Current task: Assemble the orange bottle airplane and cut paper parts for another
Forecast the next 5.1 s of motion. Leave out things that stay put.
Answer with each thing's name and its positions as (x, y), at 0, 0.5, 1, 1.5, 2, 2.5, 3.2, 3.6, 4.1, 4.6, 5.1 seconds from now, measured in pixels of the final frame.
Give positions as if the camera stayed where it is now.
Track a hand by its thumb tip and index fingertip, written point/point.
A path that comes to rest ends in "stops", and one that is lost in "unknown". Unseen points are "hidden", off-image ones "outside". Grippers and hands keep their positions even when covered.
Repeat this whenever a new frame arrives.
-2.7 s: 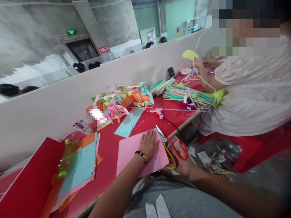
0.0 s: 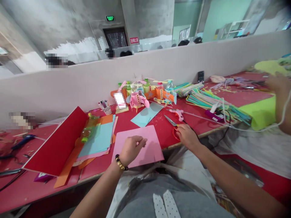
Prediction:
large pink paper sheet: (134, 146) (134, 146) (134, 146) (135, 145) (103, 138) (105, 145) stops
pink paper strip: (156, 142) (156, 142) (156, 142) (155, 144) (154, 144) (154, 143) (142, 116) (134, 112) (133, 117) stops
right hand: (177, 133)/(176, 133) (160, 160)/(152, 146) (161, 152)/(154, 146) (161, 154)/(155, 149) (163, 151)/(156, 147) (161, 143)/(157, 142) (146, 112)/(145, 113) (143, 110)/(139, 110) (144, 112)/(142, 109) (143, 112)/(143, 113) (144, 111)/(144, 112)

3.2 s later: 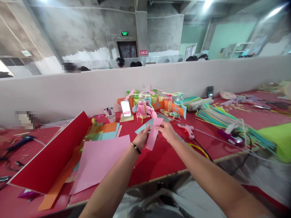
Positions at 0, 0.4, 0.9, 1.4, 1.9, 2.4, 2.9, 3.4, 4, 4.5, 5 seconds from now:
pink paper strip: (154, 134) (144, 127) (142, 131) (140, 132) (141, 131) (141, 132) (139, 134) stops
left hand: (150, 124)/(156, 130) (143, 121)/(148, 128) (147, 127)/(146, 131) (147, 127)/(146, 132) (148, 128)/(147, 133) (147, 126)/(146, 128) (145, 126)/(145, 129) (146, 126)/(145, 130) (146, 126)/(145, 130) (146, 126)/(145, 131) (144, 125)/(143, 130)
right hand: (155, 126)/(154, 126) (151, 123)/(146, 122) (152, 124)/(150, 121) (150, 124)/(150, 126) (152, 124)/(151, 124) (149, 125)/(149, 127) (148, 127)/(147, 128) (148, 126)/(149, 128) (148, 127)/(148, 128) (147, 127)/(148, 129) (147, 129)/(151, 134)

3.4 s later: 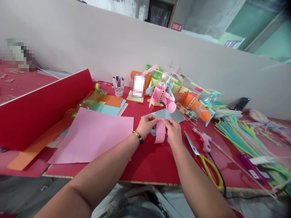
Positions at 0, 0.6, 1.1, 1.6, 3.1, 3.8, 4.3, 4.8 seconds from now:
pink paper strip: (161, 131) (160, 131) (161, 131) (159, 130) (161, 123) (161, 124) (162, 127) (162, 127)
right hand: (164, 119)/(162, 121) (163, 120)/(162, 121) (162, 120)/(162, 122) (161, 122)/(163, 129) (164, 121)/(164, 120) stops

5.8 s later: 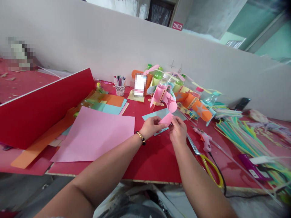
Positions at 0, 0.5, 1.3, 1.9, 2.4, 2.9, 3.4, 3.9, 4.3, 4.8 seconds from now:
left hand: (170, 125)/(163, 125) (165, 119)/(159, 120) (164, 119)/(157, 123) (164, 120)/(158, 122) (164, 120)/(159, 123) (162, 117)/(160, 120) (161, 116)/(159, 122) (162, 117)/(159, 124) (161, 117)/(159, 123) (164, 120)/(160, 122)

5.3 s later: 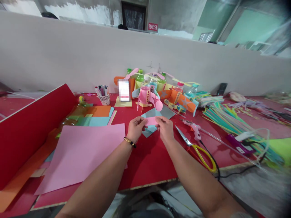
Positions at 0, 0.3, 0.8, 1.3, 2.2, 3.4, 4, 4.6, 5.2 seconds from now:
right hand: (156, 117)/(154, 118) (157, 117)/(155, 118) (156, 117)/(154, 118) (155, 118)/(153, 118) (157, 116)/(155, 118) (158, 116)/(156, 119) (159, 114)/(156, 121) (154, 118)/(155, 126) (156, 117)/(156, 125)

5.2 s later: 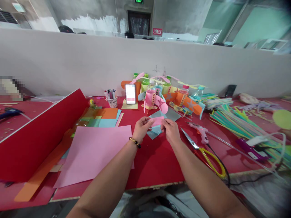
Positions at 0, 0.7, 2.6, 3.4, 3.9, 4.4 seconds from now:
red and yellow handled scissors: (201, 151) (201, 151) (203, 161) (183, 154) (170, 150) (170, 150)
pink paper strip: (157, 121) (154, 128) (152, 125) (152, 125) (154, 127) (155, 128)
left hand: (154, 120)/(151, 121) (159, 128)/(153, 130) (155, 121)/(154, 122) (154, 121)/(154, 122) (157, 122)/(157, 124) (159, 123)/(159, 125)
right hand: (162, 119)/(162, 127) (158, 122)/(159, 127) (204, 166)/(202, 167) unknown

